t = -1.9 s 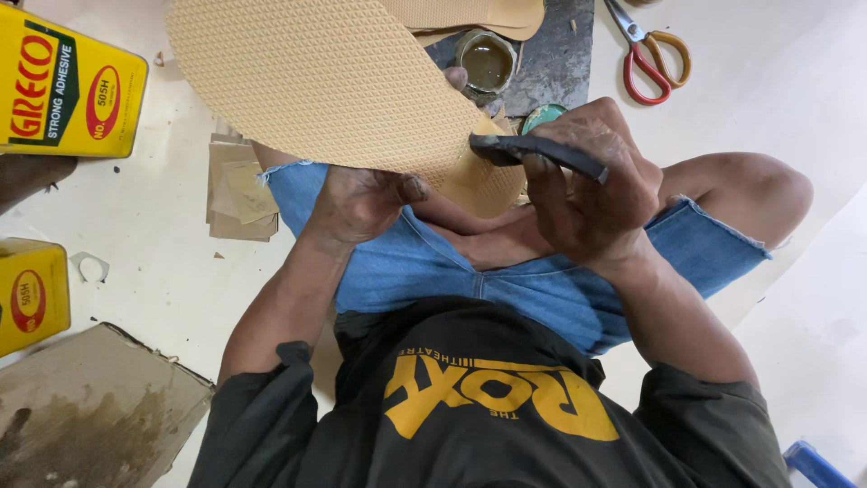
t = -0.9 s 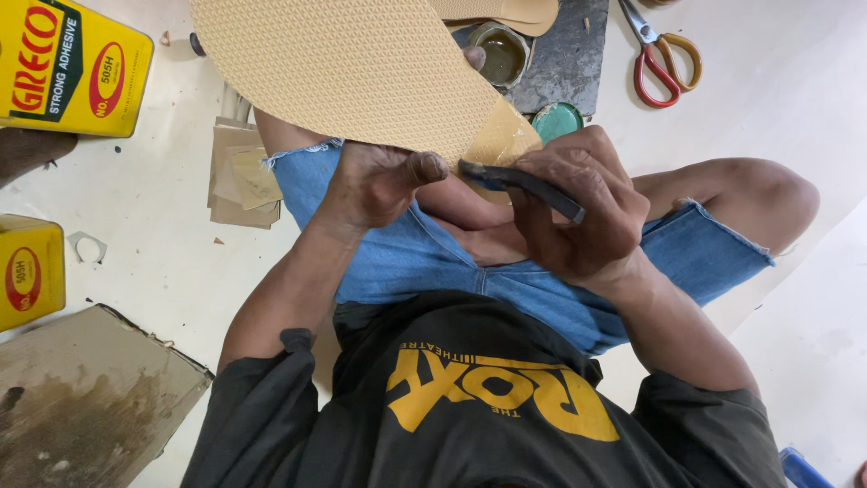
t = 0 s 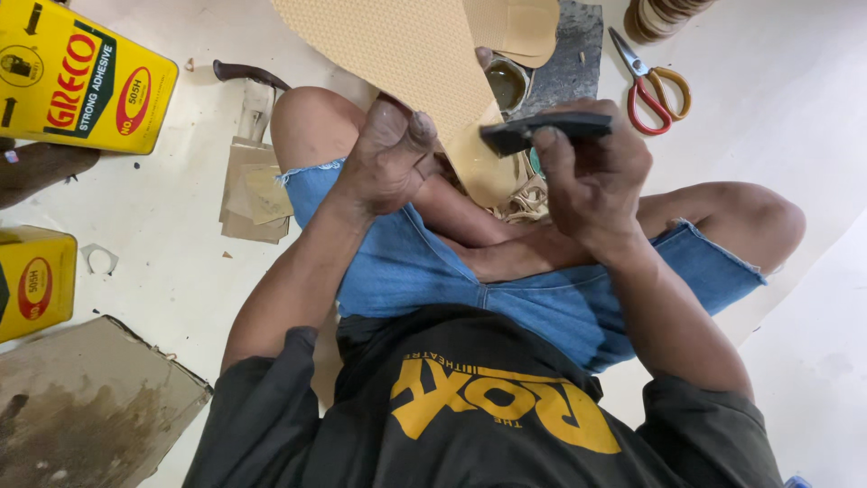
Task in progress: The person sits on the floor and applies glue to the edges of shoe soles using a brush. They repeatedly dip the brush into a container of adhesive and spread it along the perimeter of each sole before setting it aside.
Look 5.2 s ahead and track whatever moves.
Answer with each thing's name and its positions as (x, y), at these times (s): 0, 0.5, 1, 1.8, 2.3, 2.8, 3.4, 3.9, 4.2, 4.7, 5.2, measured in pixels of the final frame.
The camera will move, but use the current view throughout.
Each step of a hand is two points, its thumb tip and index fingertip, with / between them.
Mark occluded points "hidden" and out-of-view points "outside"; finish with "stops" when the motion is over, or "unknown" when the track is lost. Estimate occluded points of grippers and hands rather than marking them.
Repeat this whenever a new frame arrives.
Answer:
black glue brush: (545, 129) (532, 150) (528, 172) (537, 173) (555, 143) (543, 173) (571, 130) (564, 128) (541, 139) (629, 86) (588, 81)
tan textured shoe sole: (406, 61) (446, 73) (449, 78) (425, 55) (402, 41) (363, 38) (393, 38) (368, 45) (343, 78) outside outside
left hand: (434, 119)/(453, 54) (433, 98)/(465, 65) (426, 110)/(480, 75) (388, 63)/(448, 41) (392, 77)/(429, 26) (411, 79)/(412, 34) (418, 86)/(434, 34) (431, 103)/(431, 75) (447, 108)/(429, 53) (286, 9)/outside outside
right hand: (554, 132)/(548, 137) (545, 153)/(525, 157) (531, 166)/(528, 163) (544, 167)/(546, 157) (554, 145)/(555, 138) (548, 157)/(555, 160) (572, 134)/(573, 121) (566, 125)/(562, 122) (555, 137)/(547, 142) (626, 74)/(626, 80) (592, 77)/(588, 93)

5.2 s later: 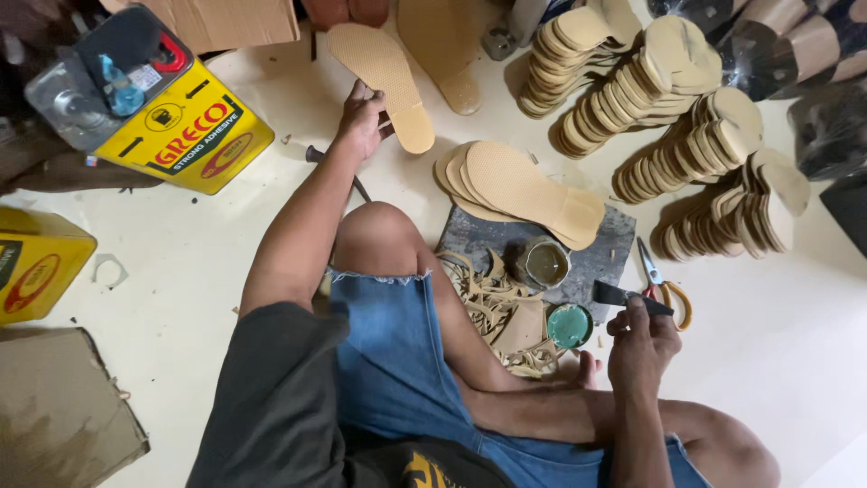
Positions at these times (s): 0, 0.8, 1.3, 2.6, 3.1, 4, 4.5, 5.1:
black glue brush: (631, 300) (607, 302) (571, 249) (580, 309) (589, 390) (624, 407) (644, 415) (625, 416)
tan textured shoe sole: (383, 81) (402, 96) hidden hidden hidden hidden hidden hidden
tan textured shoe sole: (531, 191) (524, 186) (481, 192) (464, 223) (461, 220) (454, 237) (458, 238) (452, 244)
left hand: (385, 95)/(381, 90) (488, 193)/(482, 145) (495, 193)/(487, 198) (450, 286)/(498, 260) (488, 318)/(500, 269) (472, 353)/(479, 281) (481, 356)/(490, 284) (478, 347)/(480, 274)
right hand: (636, 298)/(629, 309) (612, 302)/(611, 295) (553, 260)/(560, 254) (590, 320)/(608, 292) (590, 387)/(590, 381) (620, 410)/(626, 393) (642, 425)/(657, 430) (620, 416)/(642, 424)

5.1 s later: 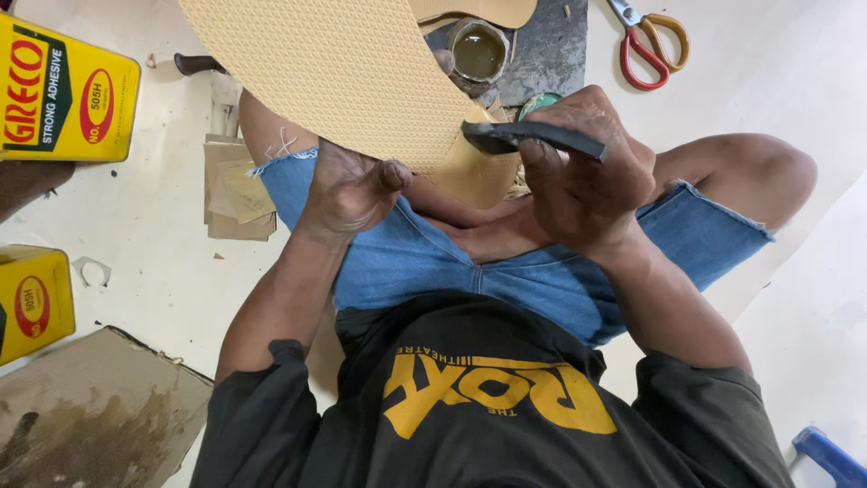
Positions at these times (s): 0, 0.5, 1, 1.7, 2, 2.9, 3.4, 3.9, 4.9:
black glue brush: (534, 136) (519, 151) (501, 172) (521, 185) (514, 128) (521, 118) (522, 145) (515, 156) (550, 131)
tan textured shoe sole: (345, 75) (355, 74) (363, 78) (341, 56) (347, 59) (382, 61) (410, 69) (422, 72) (398, 26)
left hand: (403, 166)/(371, 84) (415, 158)/(383, 63) (418, 156)/(393, 56) (390, 135)/(370, 67) (393, 140)/(388, 50) (378, 109)/(389, 44) (386, 97)/(415, 40) (372, 96)/(451, 54) (333, 42)/(438, 18)
right hand: (531, 141)/(552, 132) (514, 156)/(526, 142) (495, 167)/(498, 152) (500, 178)/(507, 174) (513, 125)/(515, 107) (526, 126)/(527, 105) (518, 159)/(503, 166) (519, 153)/(515, 136) (541, 149)/(546, 128)

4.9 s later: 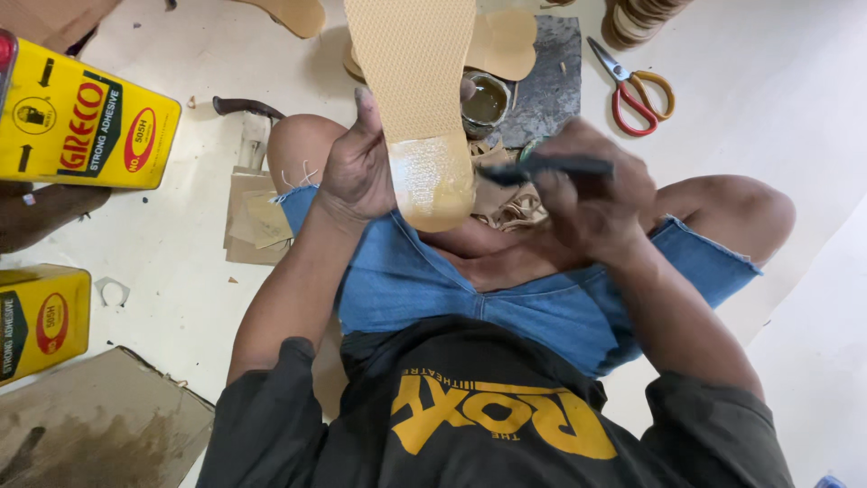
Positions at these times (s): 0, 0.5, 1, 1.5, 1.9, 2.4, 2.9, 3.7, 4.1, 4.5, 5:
black glue brush: (545, 167) (529, 178) (527, 173) (517, 145) (565, 174) (535, 149) (516, 87) (511, 120) (457, 186) (485, 178) (493, 166)
tan textured shoe sole: (417, 81) (384, 58) (368, 57) (396, 61) (380, 63) (345, 73) (272, 79) (344, 102) (366, 102) (389, 107) (388, 100)
left hand: (363, 93)/(451, 75) (366, 92)/(418, 52) (372, 104)/(387, 75) (400, 110)/(420, 61) (382, 97)/(396, 52) (427, 126)/(402, 89) (352, 117)/(319, 98) (355, 147)/(358, 103) (383, 146)/(387, 98) (378, 142)/(410, 108) (359, 130)/(416, 92)
right hand: (537, 182)/(541, 165) (535, 179)/(534, 166) (516, 171)/(516, 166) (524, 146)/(512, 128) (562, 179)/(561, 177) (542, 145)/(538, 138) (518, 81)/(522, 90) (498, 121)/(493, 125) (465, 178)/(456, 167) (491, 165)/(477, 164) (487, 172)/(478, 162)

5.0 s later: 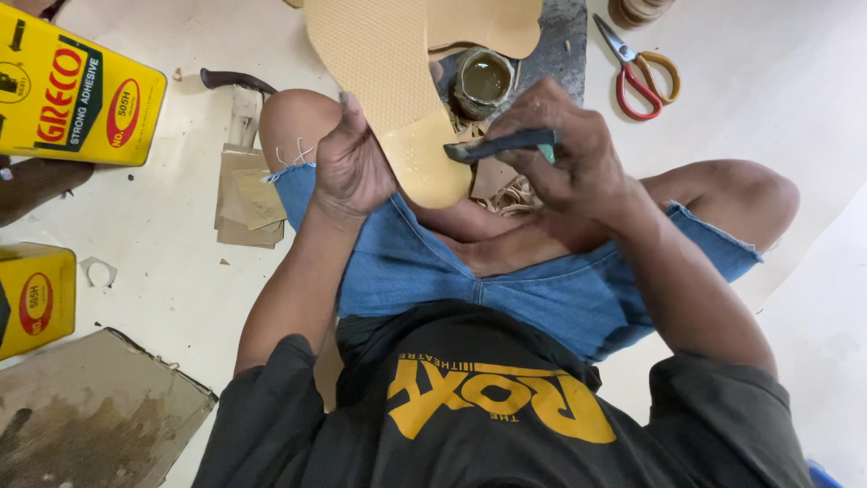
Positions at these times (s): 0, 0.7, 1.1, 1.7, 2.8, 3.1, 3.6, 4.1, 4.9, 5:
black glue brush: (500, 144) (492, 160) (585, 138) (565, 131) (562, 129) (513, 81) (512, 30) (531, 101) (481, 190) (501, 160)
tan textured shoe sole: (386, 75) (344, 54) (214, 11) outside stops
tan textured shoe sole: (481, 23) (481, 23) (481, 23) (481, 23) (238, 14) (258, 180) (322, 206) (307, 66) (347, 105) (344, 108)
left hand: (358, 104)/(417, 65) (329, 77)/(323, 42) (204, 13)/(189, 0) outside (162, 5)/outside (173, 118)/(149, 102) (338, 240)/(282, 206) (316, 136)/(356, 92) (401, 158)/(402, 122) (399, 168)/(398, 130)
right hand: (493, 150)/(484, 140) (494, 167)/(493, 158) (585, 138)/(588, 132) (569, 132)/(571, 122) (567, 126)/(565, 121) (513, 78)/(522, 73) (530, 23)/(538, 14) (532, 82)/(533, 77) (479, 179)/(472, 169) (496, 174)/(487, 163)

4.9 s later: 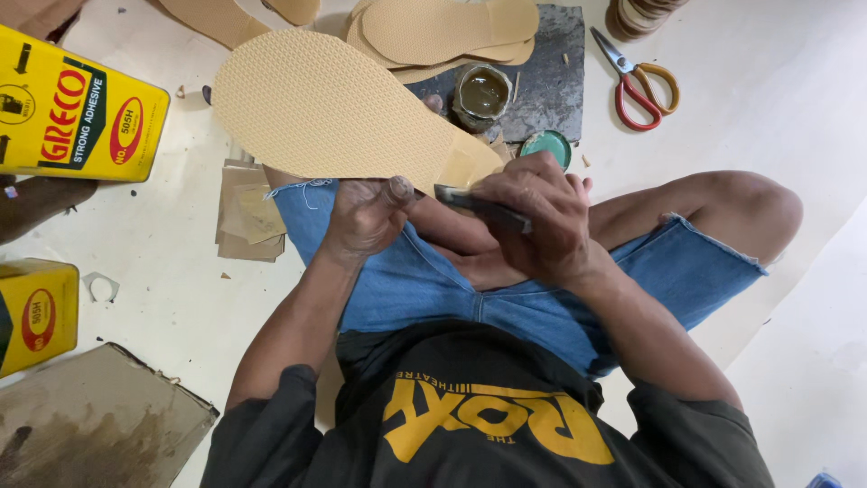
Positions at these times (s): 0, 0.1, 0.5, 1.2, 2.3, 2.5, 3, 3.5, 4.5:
black glue brush: (482, 206) (502, 176) (516, 173) (536, 160) (530, 168) (513, 198) (510, 189) (472, 240) (548, 173)
left hand: (402, 173)/(403, 138) (401, 182)/(400, 145) (402, 195)/(395, 147) (417, 211)/(397, 130) (426, 205)/(407, 131) (426, 205)/(413, 131) (430, 196)/(426, 132) (429, 189)/(416, 123) (417, 190)/(420, 114)
right hand: (480, 194)/(473, 184) (497, 190)/(487, 179) (508, 177)/(505, 162) (530, 163)/(530, 151) (524, 172)/(524, 160) (503, 196)/(503, 187) (509, 186)/(520, 197) (468, 240)/(471, 223) (539, 188)/(537, 182)

